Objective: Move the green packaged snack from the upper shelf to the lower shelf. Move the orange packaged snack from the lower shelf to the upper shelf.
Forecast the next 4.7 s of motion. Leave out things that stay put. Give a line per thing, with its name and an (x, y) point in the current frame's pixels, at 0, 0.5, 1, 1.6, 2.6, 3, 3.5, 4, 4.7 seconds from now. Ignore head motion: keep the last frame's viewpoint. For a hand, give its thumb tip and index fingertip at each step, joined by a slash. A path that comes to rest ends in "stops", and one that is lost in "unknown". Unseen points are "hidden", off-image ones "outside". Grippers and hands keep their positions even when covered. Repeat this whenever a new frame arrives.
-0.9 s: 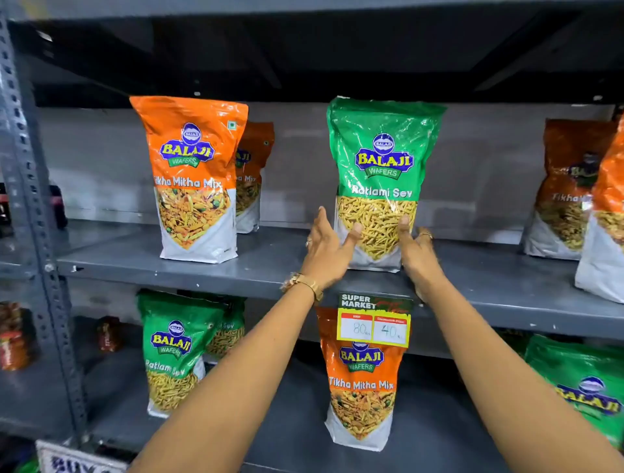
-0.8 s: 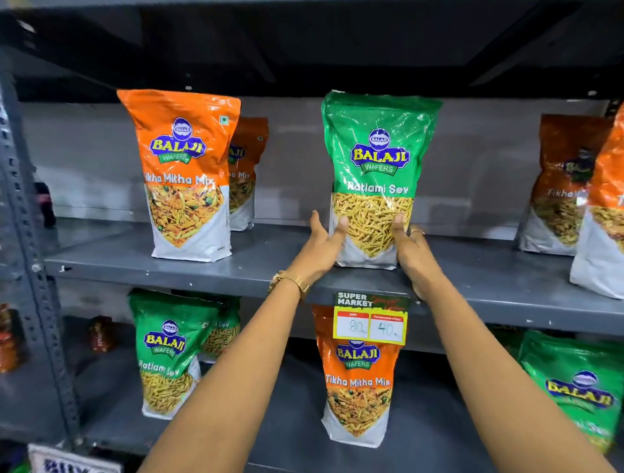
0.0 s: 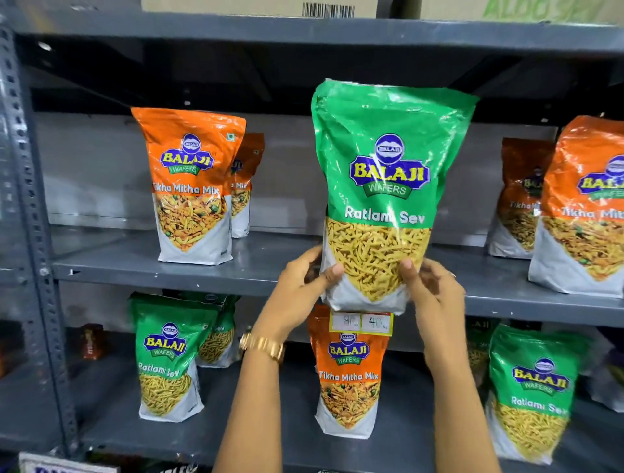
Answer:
green Balaji Ratlami Sev pouch: (383, 193) (320, 332) (263, 375) (266, 373) (266, 358) stops
orange Balaji Tikha Mitha Mix pouch: (348, 373) (348, 373) (348, 373) (348, 373) (366, 387) (417, 454) (494, 320) (400, 185) (368, 194)
left hand: (346, 265)/(347, 248) (290, 420)/(288, 377) (242, 439)/(241, 414) (247, 434)/(236, 422) (352, 447)/(335, 414) outside (454, 424)/(430, 375) (376, 252)/(370, 226) (350, 240)/(331, 225)
right hand: (405, 261)/(399, 259) (343, 424)/(353, 386) (282, 425)/(289, 398) (283, 419)/(295, 398) (374, 441)/(391, 424) outside (508, 427)/(530, 383) (413, 246)/(426, 222) (382, 239)/(390, 227)

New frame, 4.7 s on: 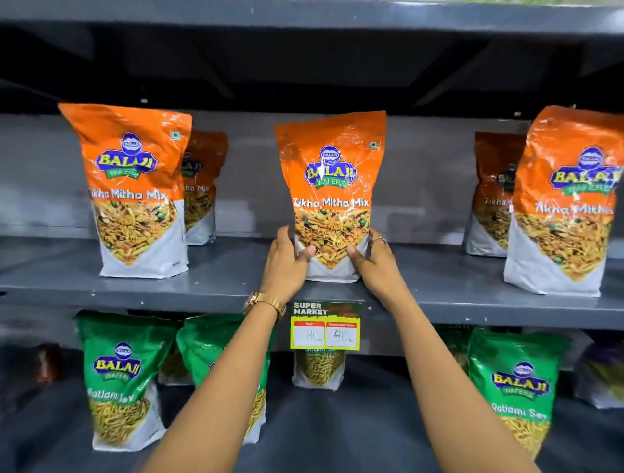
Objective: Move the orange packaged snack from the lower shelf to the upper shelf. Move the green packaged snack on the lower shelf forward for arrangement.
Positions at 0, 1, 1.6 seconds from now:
green Balaji Ratlami Sev pouch: (215, 369) (215, 369) (241, 374)
left hand: (313, 246)/(295, 229) (213, 379)/(211, 370) (227, 422)/(216, 400)
right hand: (348, 244)/(357, 229) (275, 386)/(267, 379) (247, 413)/(265, 396)

